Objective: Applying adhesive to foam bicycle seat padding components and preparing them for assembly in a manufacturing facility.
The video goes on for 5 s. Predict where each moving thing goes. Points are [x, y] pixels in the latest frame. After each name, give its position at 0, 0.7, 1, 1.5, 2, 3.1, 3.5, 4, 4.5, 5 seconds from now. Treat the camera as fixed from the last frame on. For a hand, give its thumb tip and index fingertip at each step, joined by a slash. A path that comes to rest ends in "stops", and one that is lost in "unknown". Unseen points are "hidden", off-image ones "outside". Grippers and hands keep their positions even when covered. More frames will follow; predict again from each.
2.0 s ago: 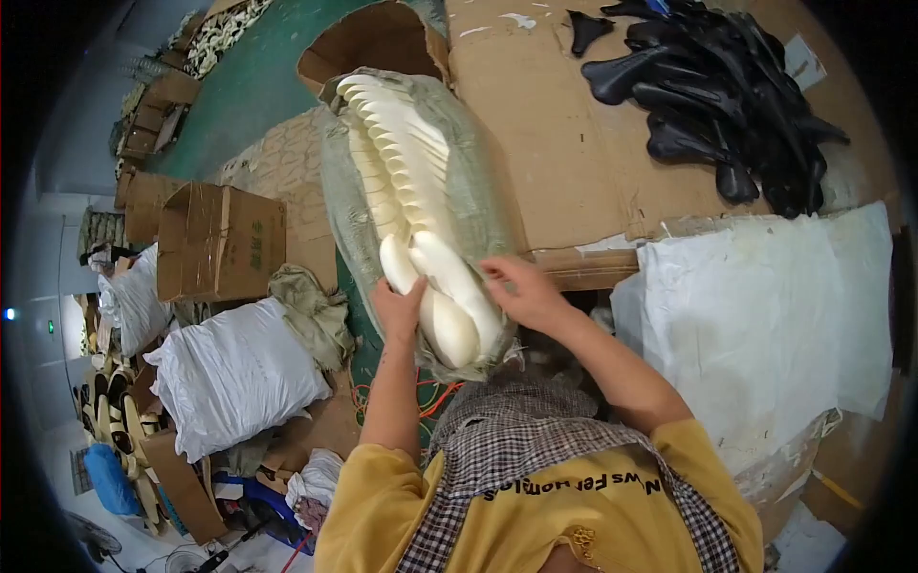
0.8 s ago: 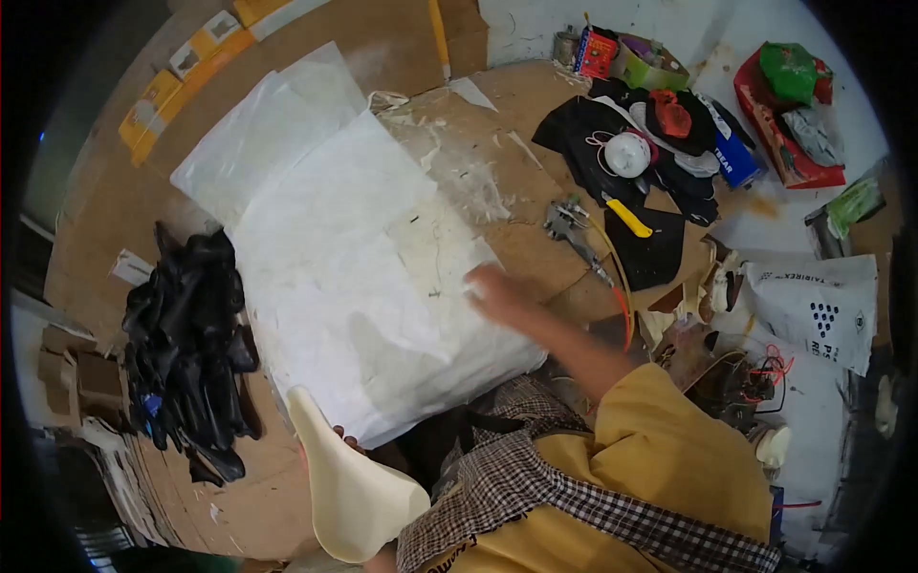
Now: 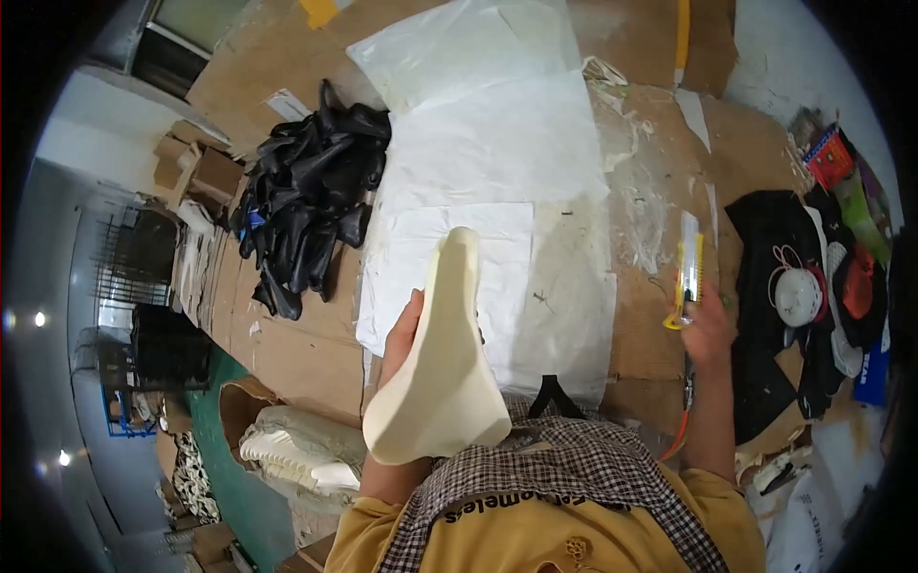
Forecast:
cream foam saddle pad: [442, 370] [515, 328] [704, 292] [699, 284] stops
yellow utility knife: [688, 272] [555, 285] [740, 269] [766, 307] hidden hidden hidden [728, 354] stops
long stack of foam saddle pads: [316, 466] [316, 466] [316, 466] [316, 466] [316, 466] [305, 448] [299, 458] [230, 447] [321, 191] [417, 186]
left hand: [422, 297]/[464, 304] [481, 267]/[516, 261] [525, 289]/[526, 276] [345, 393]/[346, 387] [339, 487]/[335, 497] [337, 454]/[332, 471] [340, 462]/[337, 474] [289, 472]/[277, 473] [353, 259]/[331, 243] [418, 246]/[396, 221]
right hand: [690, 309]/[685, 273] [532, 315]/[541, 272] [726, 291]/[739, 272] [770, 301]/[781, 299] [415, 315]/[410, 303] [280, 446]/[271, 432] [278, 460]/[271, 452] [191, 432]/[176, 422] [298, 100]/[297, 90] [477, 142]/[481, 132]

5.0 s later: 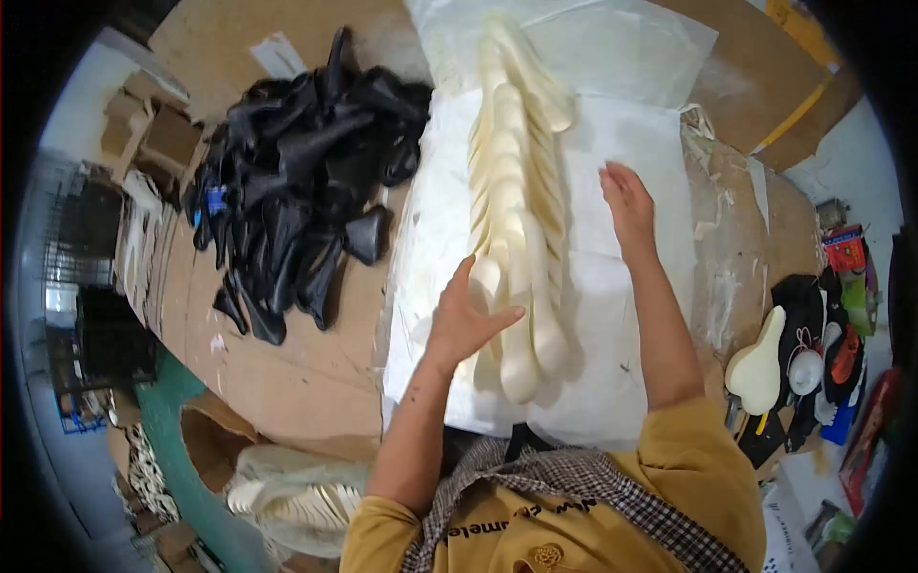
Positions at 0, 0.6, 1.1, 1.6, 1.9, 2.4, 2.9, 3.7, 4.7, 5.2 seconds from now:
long stack of foam saddle pads: [516, 222] [525, 252] [540, 244] stops
short stack of foam saddle pads: [252, 494] [252, 494] [252, 494] [256, 488] [255, 502] [620, 199] [657, 123] hidden hidden hidden
long stack of foam saddle pads: [333, 490] [333, 490] [333, 490] [333, 490] [333, 490] [333, 490] [333, 490] [333, 490] [330, 513] [329, 534]
green woven sack: [298, 501] [298, 501] [325, 507] [326, 511] [330, 490] stops
left hand: [519, 311]/[472, 260] [476, 350]/[474, 329] [301, 456]/[299, 453] [284, 537]/[280, 538] [291, 541]/[288, 537] [307, 492]/[303, 481] [356, 481]/[349, 475] [281, 499]/[279, 494] [276, 495]/[262, 487] [265, 515]/[257, 507]
right hand: [602, 183]/[603, 169] [580, 316]/[582, 277] [325, 465]/[312, 461] [265, 490]/[237, 473] [266, 505]/[240, 487] [615, 295]/[699, 151] [679, 90]/[694, 74] [345, 499]/[340, 494] [363, 522]/[360, 497] [382, 548]/[372, 519]

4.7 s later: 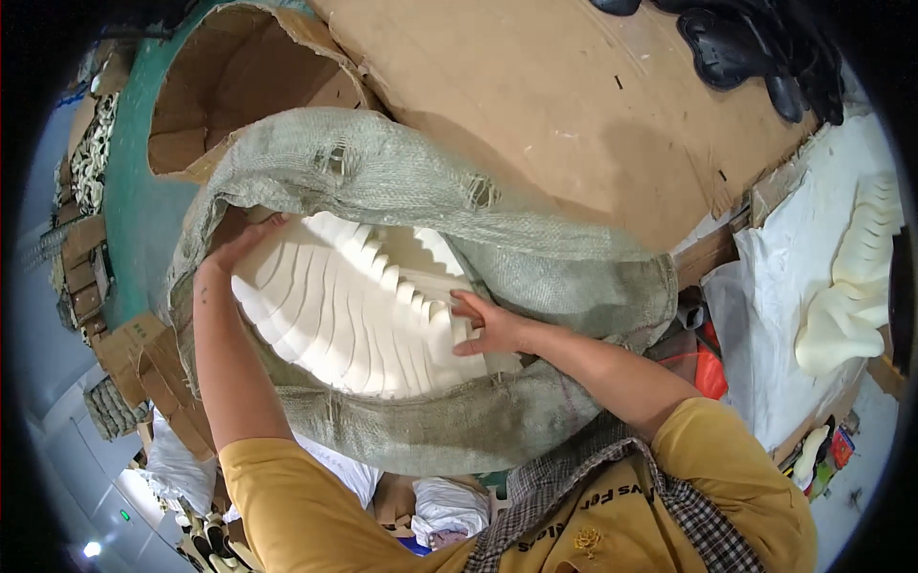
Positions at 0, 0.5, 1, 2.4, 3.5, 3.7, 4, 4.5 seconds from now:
long stack of foam saddle pads: [359, 308] [339, 352] [312, 353] hidden [879, 344] stops
small bunch of foam saddle pads: hidden hidden hidden hidden [836, 486] [856, 462] [859, 380] [866, 387]
left hand: [275, 230]/[249, 201] [224, 264]/[213, 240] [213, 283]/[205, 262] unknown
right hand: [450, 362]/[444, 307] [465, 424]/[454, 359] [413, 409]/[394, 351] [837, 469]/[859, 458] unknown

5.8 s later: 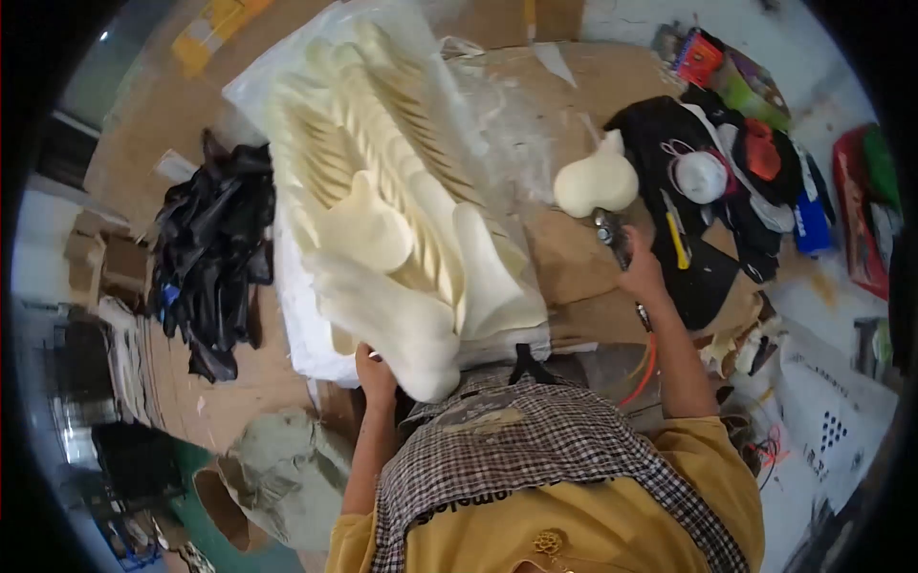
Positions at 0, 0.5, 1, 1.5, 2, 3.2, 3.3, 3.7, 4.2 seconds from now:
metal glue spray gun: [614, 238] [619, 380] [488, 546] [475, 516] [412, 481] [397, 528] [411, 519] [493, 511] [491, 558]
cream foam saddle pad: [390, 318] [355, 291] [346, 216] [331, 218] [122, 333] [158, 282] stops
cream foam saddle pad: hidden hidden hidden hidden [347, 290] [259, 255] [181, 289] [314, 328] [370, 296]
left hand: [391, 349]/[378, 344] [345, 327]/[325, 313] [320, 240]/[302, 222] [307, 244]/[295, 226] [392, 344]/[385, 322] [248, 307]/[248, 303] [195, 322]/[197, 314] [304, 335]/[322, 312] [344, 320]/[357, 300]
right hand: [614, 260]/[623, 225] [605, 402]/[620, 339] [529, 515]/[530, 440] [524, 509]/[526, 427] [477, 487]/[494, 383] [458, 540]/[469, 454] [465, 538]/[476, 455] [515, 520]/[528, 466] [493, 562]/[547, 497]

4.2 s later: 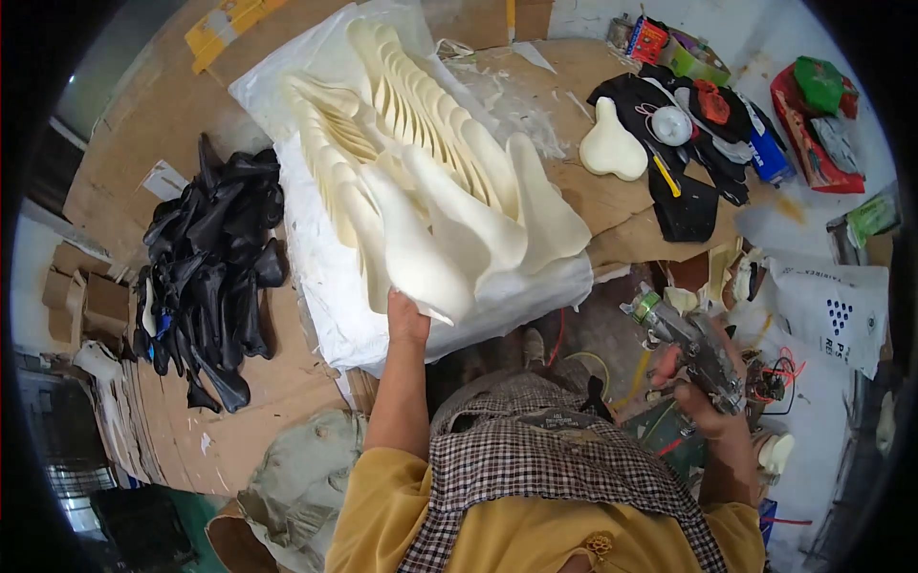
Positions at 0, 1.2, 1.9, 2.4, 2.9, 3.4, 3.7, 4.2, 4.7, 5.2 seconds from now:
metal glue spray gun: [691, 345] [722, 277] [616, 175] [498, 238] [569, 317] [606, 327] [618, 311] [623, 233] [644, 212] [648, 217]
small bunch of foam saddle pads: [466, 222] [586, 214] [296, 334] outside hidden hidden hidden hidden hidden hidden
cream foam saddle pad: [388, 254] [388, 254] [388, 254] [388, 254] [388, 254] [393, 253] [381, 275] [148, 500] hidden hidden
cream foam saddle pad: [415, 180] [415, 180] [415, 180] [415, 180] [415, 180] [415, 180] [415, 180] [415, 180] [410, 174] [371, 213]
left hand: [402, 270]/[411, 252] [549, 242]/[535, 207] [336, 360]/[321, 339] [265, 394]/[267, 386] [316, 317]/[304, 308] [387, 290]/[373, 271] [366, 304]/[358, 290] [181, 395]/[186, 393] [367, 187]/[357, 176] [354, 267]/[335, 243]
right hand: [675, 392]/[685, 309] [721, 300]/[712, 279] [638, 197]/[623, 193] [527, 265]/[512, 257] [570, 359]/[565, 305] [595, 377]/[591, 312] [614, 353]/[610, 290] [623, 259]/[610, 225] [649, 241]/[628, 198] [654, 268]/[625, 215]

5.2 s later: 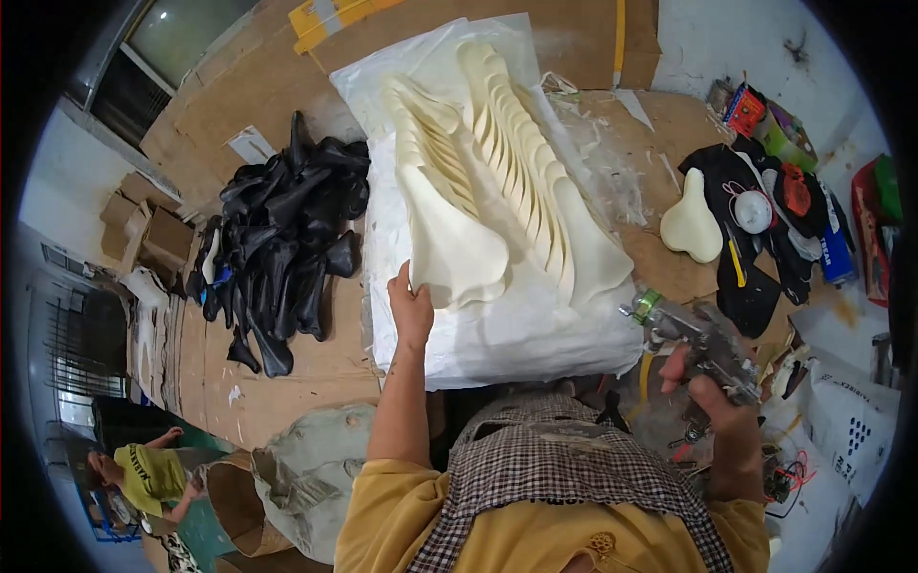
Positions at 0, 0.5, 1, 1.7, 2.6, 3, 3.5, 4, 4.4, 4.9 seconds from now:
metal glue spray gun: [699, 341] [645, 380] [712, 423] [638, 418] [661, 407] [660, 403] [563, 392] [613, 370] [658, 355] [722, 411]
cream foam saddle pad: [452, 244] [347, 290] [434, 258] [450, 296] [483, 277] [382, 303] [372, 353] [409, 330] [412, 330] [477, 248]
cream foam saddle pad: hidden hidden hidden hidden [486, 311] [448, 317] [402, 324] [402, 324] [402, 324] [515, 258]
left hand: [424, 287]/[411, 260] [351, 333]/[337, 314] [409, 288]/[408, 276] [422, 311]/[424, 300] [446, 327]/[453, 310] [349, 331]/[348, 310] [364, 361]/[375, 350] [387, 358]/[375, 341] [398, 361]/[401, 344] [447, 285]/[445, 252]
right hand: [686, 392]/[680, 329] [629, 421]/[639, 360] [687, 457]/[712, 398] [625, 468]/[634, 385] [646, 448]/[659, 376] [643, 444]/[655, 372] [566, 430]/[550, 366] [600, 414]/[601, 349] [632, 404]/[650, 332] [702, 443]/[720, 391]

